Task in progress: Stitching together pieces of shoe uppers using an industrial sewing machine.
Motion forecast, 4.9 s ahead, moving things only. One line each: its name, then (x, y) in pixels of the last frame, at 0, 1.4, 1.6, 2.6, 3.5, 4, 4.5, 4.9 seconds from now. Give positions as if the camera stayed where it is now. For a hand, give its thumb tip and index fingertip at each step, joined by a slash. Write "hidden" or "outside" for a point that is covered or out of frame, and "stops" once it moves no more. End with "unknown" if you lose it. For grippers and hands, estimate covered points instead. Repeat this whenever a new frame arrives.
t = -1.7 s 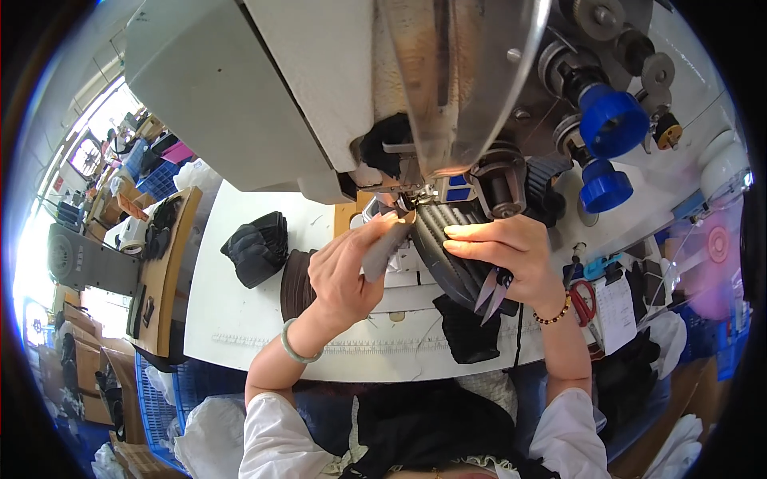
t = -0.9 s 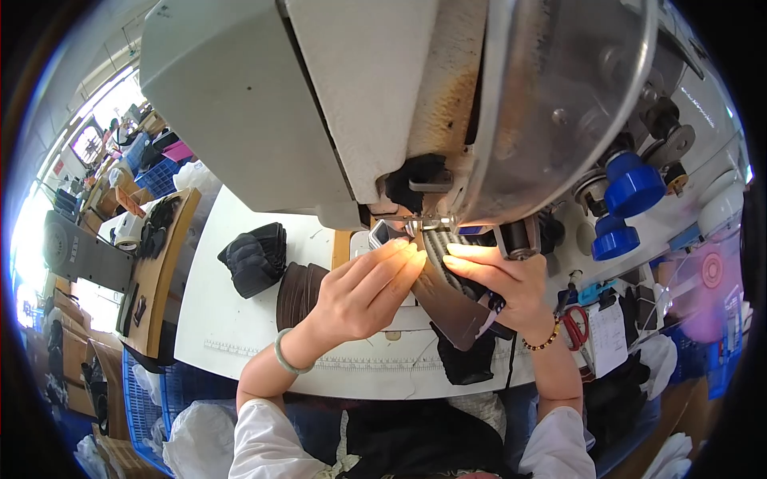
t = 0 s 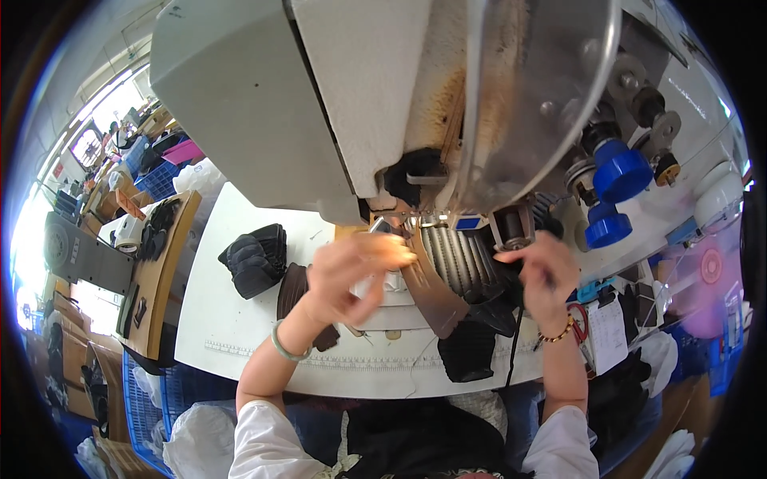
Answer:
thread snips: (549, 279) hidden hidden (363, 345) (268, 285) (542, 346) (504, 300) (490, 302)
brown curved leather strip: (431, 291) (427, 282) (427, 282) (427, 282) (427, 282) (427, 282) (411, 272) (431, 293)
black stitched shoe piece: hidden hidden hidden (228, 229) (259, 273) (255, 258) stops
left hand: (379, 258)/(394, 235) (398, 213)/(388, 197) (404, 208)/(392, 191) (232, 228)/(235, 221) (272, 244)/(275, 222) (216, 240)/(213, 215) (383, 286)/(410, 262) (396, 304)/(414, 268)
right hand: (500, 262)/(501, 244) (476, 206)/(479, 202) (475, 207)/(481, 201) (330, 358)/(317, 321) (274, 296)/(280, 273) (485, 346)/(485, 321) (492, 290)/(458, 277) (486, 287)/(453, 268)

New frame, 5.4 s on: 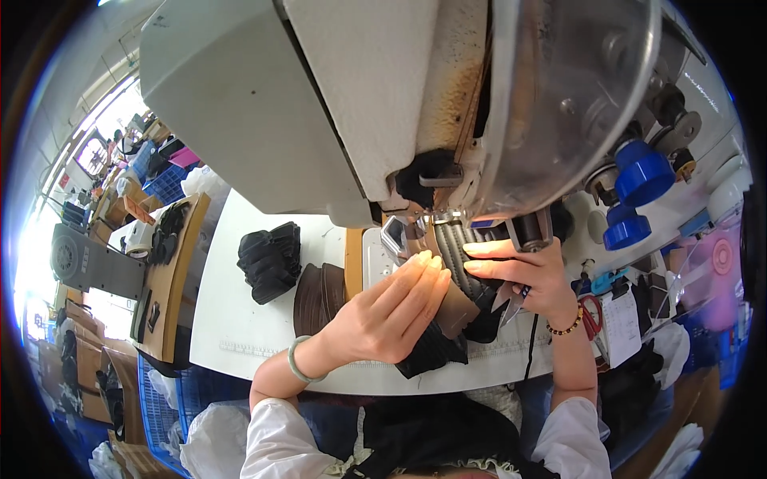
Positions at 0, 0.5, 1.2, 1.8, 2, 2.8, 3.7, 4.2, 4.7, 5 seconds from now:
thread snips: (514, 299) (501, 294) (493, 292) (504, 280) (502, 281) (495, 268) (507, 267) (504, 244) stops
black ribbed shoe panel: (464, 257) (458, 250) (451, 243) (452, 244) (453, 245) (456, 237) (454, 232) (463, 224) (459, 225) (468, 221)
brown curved leather strip: (448, 293) (442, 282) (428, 267) (433, 263) (430, 263) (428, 244) (410, 228) (400, 220) stops
left hand: (416, 295)/(437, 273) (407, 288)/(429, 256) (406, 273)/(426, 248) (414, 280)/(430, 260) (409, 280)/(427, 257) (418, 264)/(430, 260) (418, 255)/(423, 245) (410, 246)/(415, 234) stops
right hand: (493, 278)/(470, 267) (486, 272)/(463, 254) (482, 264)/(465, 252) (487, 264)/(465, 251) (479, 266)/(467, 252) (494, 254)/(470, 232) (505, 256)/(484, 236) (496, 238)/(481, 219) stops

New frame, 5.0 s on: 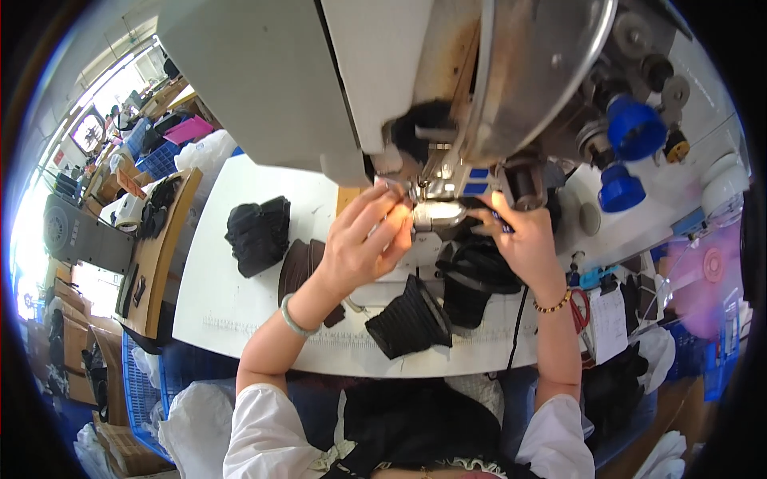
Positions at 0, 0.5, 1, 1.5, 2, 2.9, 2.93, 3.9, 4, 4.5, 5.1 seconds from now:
thread snips: (494, 224) (446, 341) (435, 333) (449, 370) (489, 337) (481, 297) (479, 297) (481, 300) (482, 300) (488, 298) (489, 284)
black ribbed shoe panel: (461, 201) (480, 206) (480, 206) (480, 206) hidden hidden hidden hidden hidden hidden hidden
black ribbed shoe panel: (409, 320) (416, 315) (425, 298) (419, 323) (457, 273) (453, 250) (452, 250) (463, 252) (463, 252) (464, 248) (461, 237)
brown curved leather strip: hidden hidden hidden hidden (317, 285) (317, 290) (315, 289) (428, 282) (429, 285) (445, 282) (450, 275)
left hand: (403, 220)/(404, 209) (394, 335)/(394, 329) (404, 281)/(417, 308) (397, 272)/(414, 304) (441, 262)/(451, 262) (321, 252)/(312, 236) (319, 251)/(310, 235) (392, 262)/(425, 227) (397, 260)/(422, 226) (401, 257)/(419, 226) (406, 252)/(423, 217)
right hand: (488, 215)/(480, 197) (455, 343)/(459, 317) (432, 331)/(440, 320) (442, 347)/(426, 327) (475, 294)/(456, 278) (465, 275)/(451, 244) (465, 275)/(451, 244) (471, 268)/(455, 243) (471, 269)/(455, 244) (470, 271)/(458, 243) (482, 258)/(460, 230)

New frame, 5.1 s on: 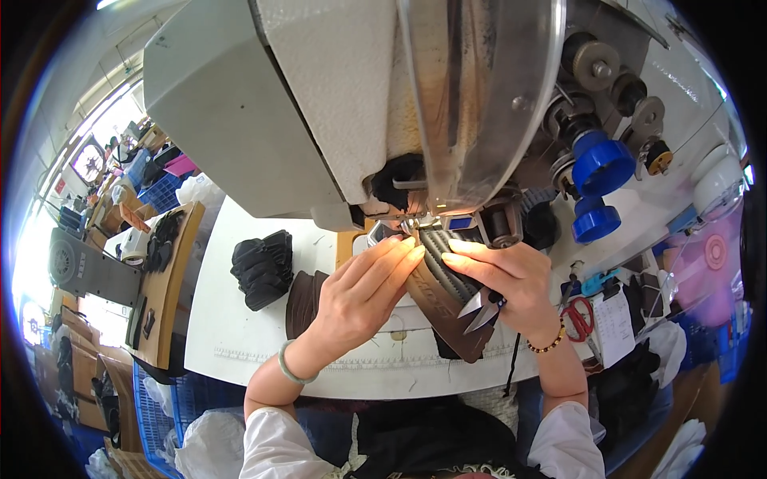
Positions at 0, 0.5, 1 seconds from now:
left hand: (403, 282)/(416, 249) (403, 279)/(414, 244) (386, 269)/(398, 244)

